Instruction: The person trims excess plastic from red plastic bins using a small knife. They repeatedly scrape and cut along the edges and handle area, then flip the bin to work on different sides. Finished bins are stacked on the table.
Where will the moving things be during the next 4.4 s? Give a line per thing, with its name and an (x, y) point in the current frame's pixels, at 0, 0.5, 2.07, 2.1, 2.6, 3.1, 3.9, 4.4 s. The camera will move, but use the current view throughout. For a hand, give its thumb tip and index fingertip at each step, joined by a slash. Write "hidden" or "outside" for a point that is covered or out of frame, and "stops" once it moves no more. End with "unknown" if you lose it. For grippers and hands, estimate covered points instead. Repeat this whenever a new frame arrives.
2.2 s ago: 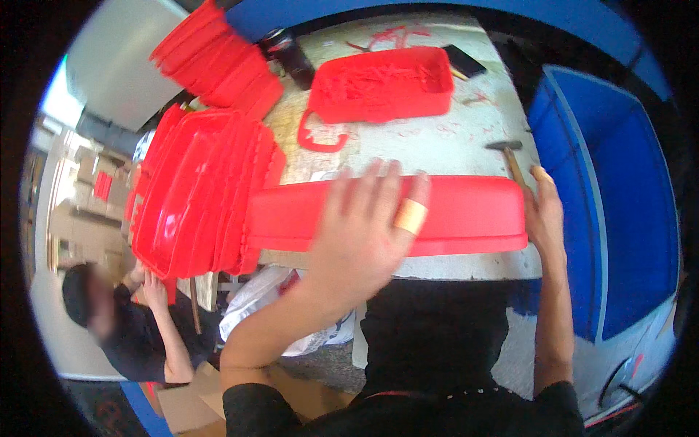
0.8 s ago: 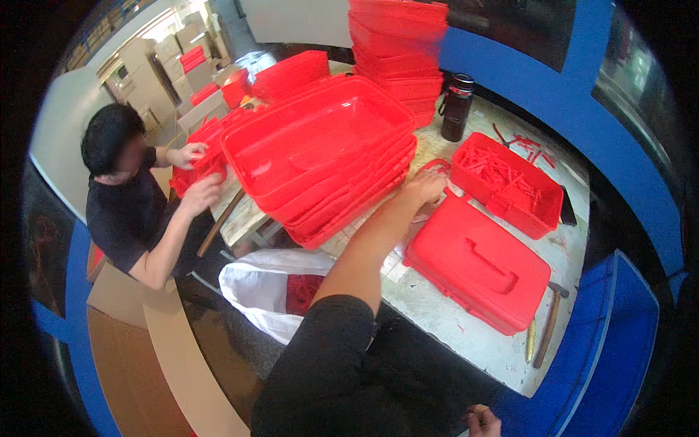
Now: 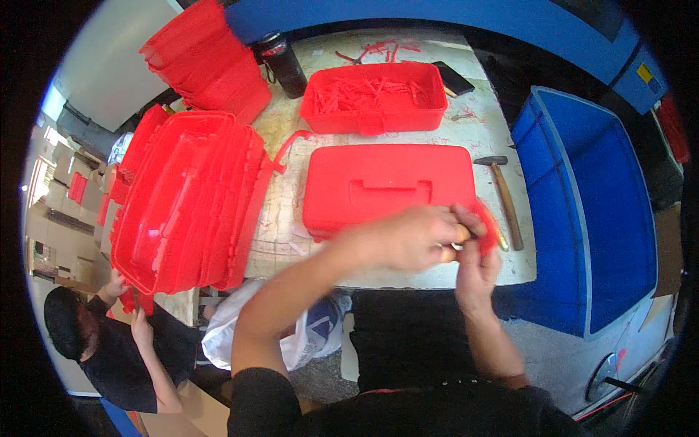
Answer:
red plastic toolbox lid: (389, 188) (378, 226) (399, 256) (400, 257) (397, 260) (391, 249) (407, 255) (408, 257)
red plastic handle: (485, 225) (459, 179) (433, 240) (434, 242) (428, 250) (420, 246) (434, 300) (434, 300)
small yellow-handled knife: (501, 237) (501, 237) (501, 237) (501, 237) (501, 237) (501, 237) (488, 237) (479, 237)
left hand: (448, 241)/(455, 228) (359, 205)/(334, 199) (371, 179)/(359, 185) (372, 180)/(359, 187) (387, 196)/(388, 178) (377, 208)/(386, 180) (312, 200)/(311, 192) (357, 296)/(379, 287)
right hand: (466, 240)/(472, 212) (451, 187)/(445, 194) (432, 223)/(430, 235) (432, 225)/(430, 236) (423, 228)/(426, 221) (410, 227)/(410, 217) (458, 211)/(460, 192) (489, 248)/(486, 236)

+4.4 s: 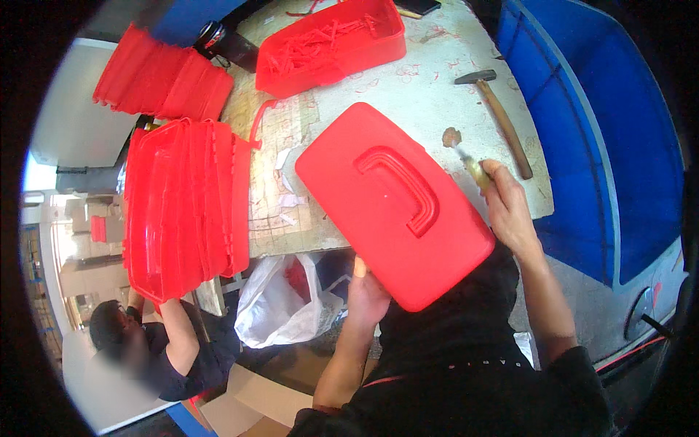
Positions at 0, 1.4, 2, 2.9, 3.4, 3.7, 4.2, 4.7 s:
red plastic toolbox lid: (393, 205) (405, 247) (381, 253) (382, 242) (391, 243) stops
small yellow-handled knife: (474, 169) (513, 205) (463, 241) (444, 246) (458, 260) (438, 242) (452, 281) (441, 244)
left hand: (353, 255)/(379, 240) (334, 194)/(351, 194) (309, 230)/(331, 207) (335, 242)/(344, 214) (322, 239)/(346, 217) (330, 242)/(342, 216) (318, 239)/(343, 217) (328, 244)/(345, 219)
right hand: (489, 181)/(484, 167) (504, 205)/(504, 185) (461, 243)/(459, 242) (444, 248)/(451, 247) (459, 264)/(465, 263) (442, 245)/(445, 243) (457, 277)/(459, 275) (443, 249)/(452, 247)

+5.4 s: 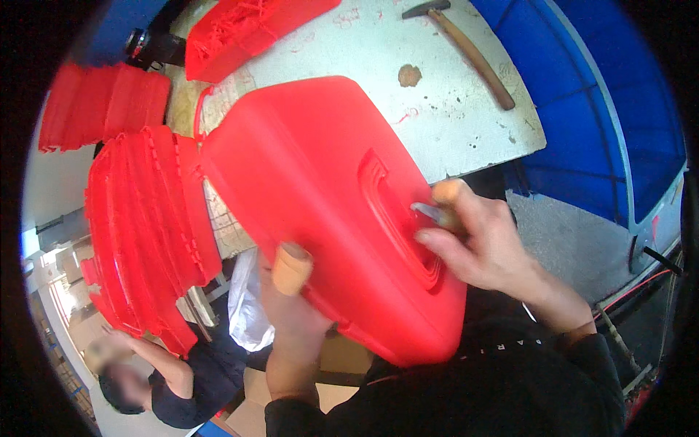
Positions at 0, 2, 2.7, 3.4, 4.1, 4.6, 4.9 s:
red plastic toolbox lid: (341, 219) hidden (347, 239) (351, 164) (342, 158) (326, 146) (326, 146)
small yellow-handled knife: (439, 216) hidden (433, 75) (449, 75) stops
small red plastic strip: hidden hidden hidden hidden outside (416, 106) (537, 110)

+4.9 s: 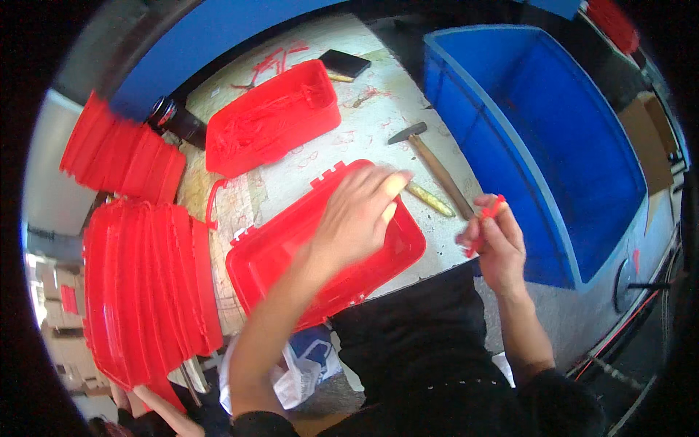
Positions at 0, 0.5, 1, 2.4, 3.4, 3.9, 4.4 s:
red plastic toolbox lid: (325, 249) (341, 283) (367, 290) (369, 287) stops
small red plastic strip: (486, 222) (463, 242) (348, 203) (346, 202) (344, 200) hidden hidden
left hand: (399, 209)/(406, 184) (321, 199)/(305, 192) (336, 219)/(325, 205) (335, 209)/(323, 210) (333, 207)/(322, 209) stops
right hand: (484, 216)/(475, 201) (472, 244)/(472, 246) (354, 205)/(362, 200) (358, 201)/(365, 200) (359, 198)/(365, 198) (355, 188)/(362, 187) (351, 187)/(357, 186)

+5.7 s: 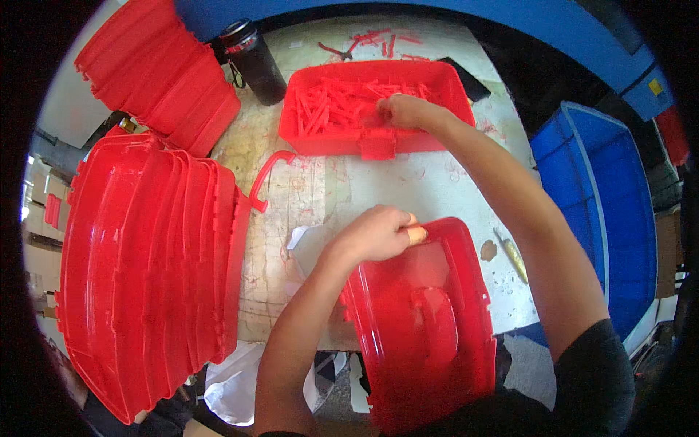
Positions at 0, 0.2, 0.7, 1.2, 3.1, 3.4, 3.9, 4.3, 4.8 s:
red plastic toolbox lid: (424, 322) (419, 321) (409, 319) (409, 319) (419, 322) (424, 329) (432, 330) (441, 328) (441, 322)
small red plastic strip: hidden hidden (456, 73) (470, 290) (423, 229) (422, 238) (425, 241) (423, 244) (423, 234)
left hand: (421, 236)/(411, 233) (416, 231)/(405, 235) (377, 172)/(382, 162) (463, 285)/(469, 258) (402, 236)/(403, 212) (414, 245)/(409, 234) (410, 246)/(403, 236) (411, 246)/(403, 238) (406, 236)/(401, 230)
right hand: (389, 125)/(379, 118) (400, 122)/(394, 118) (480, 89)/(470, 76) (479, 288)/(472, 278) (434, 238)/(446, 236) (429, 246)/(444, 244) (430, 245)/(444, 246) (433, 243)/(448, 245) (429, 238)/(444, 242)

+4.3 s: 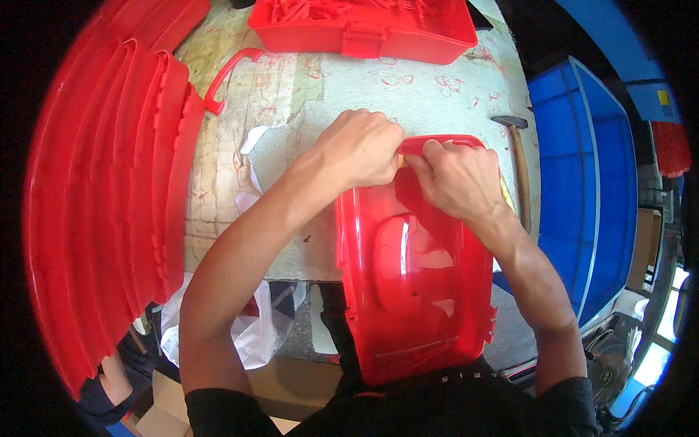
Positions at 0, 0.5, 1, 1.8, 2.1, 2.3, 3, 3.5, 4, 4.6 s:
red plastic toolbox lid: (417, 260) (417, 253) (415, 257) (356, 254) (344, 224) (420, 248) (402, 238) (405, 238) (398, 235) (385, 234)
small yellow-handled knife: (507, 197) (507, 197) hidden hidden (493, 190) (501, 236) (472, 237) (467, 261) (473, 318) (505, 252)
left hand: (390, 157)/(381, 148) (384, 146)/(379, 139) (384, 143)/(378, 138) (304, 150)/(300, 149) (223, 223)/(205, 229) (390, 208)/(383, 184) (455, 180)/(438, 159) (461, 177)/(438, 158) (465, 175)/(441, 160) (467, 169)/(445, 155)
right hand: (418, 156)/(434, 162) (412, 151)/(428, 160) (425, 150)/(430, 154) (513, 178)/(512, 168) (504, 209)/(507, 196) (510, 242)/(502, 242) (487, 238)/(474, 251) (482, 265)/(472, 272) (486, 325)/(485, 320) (510, 255)/(510, 261)

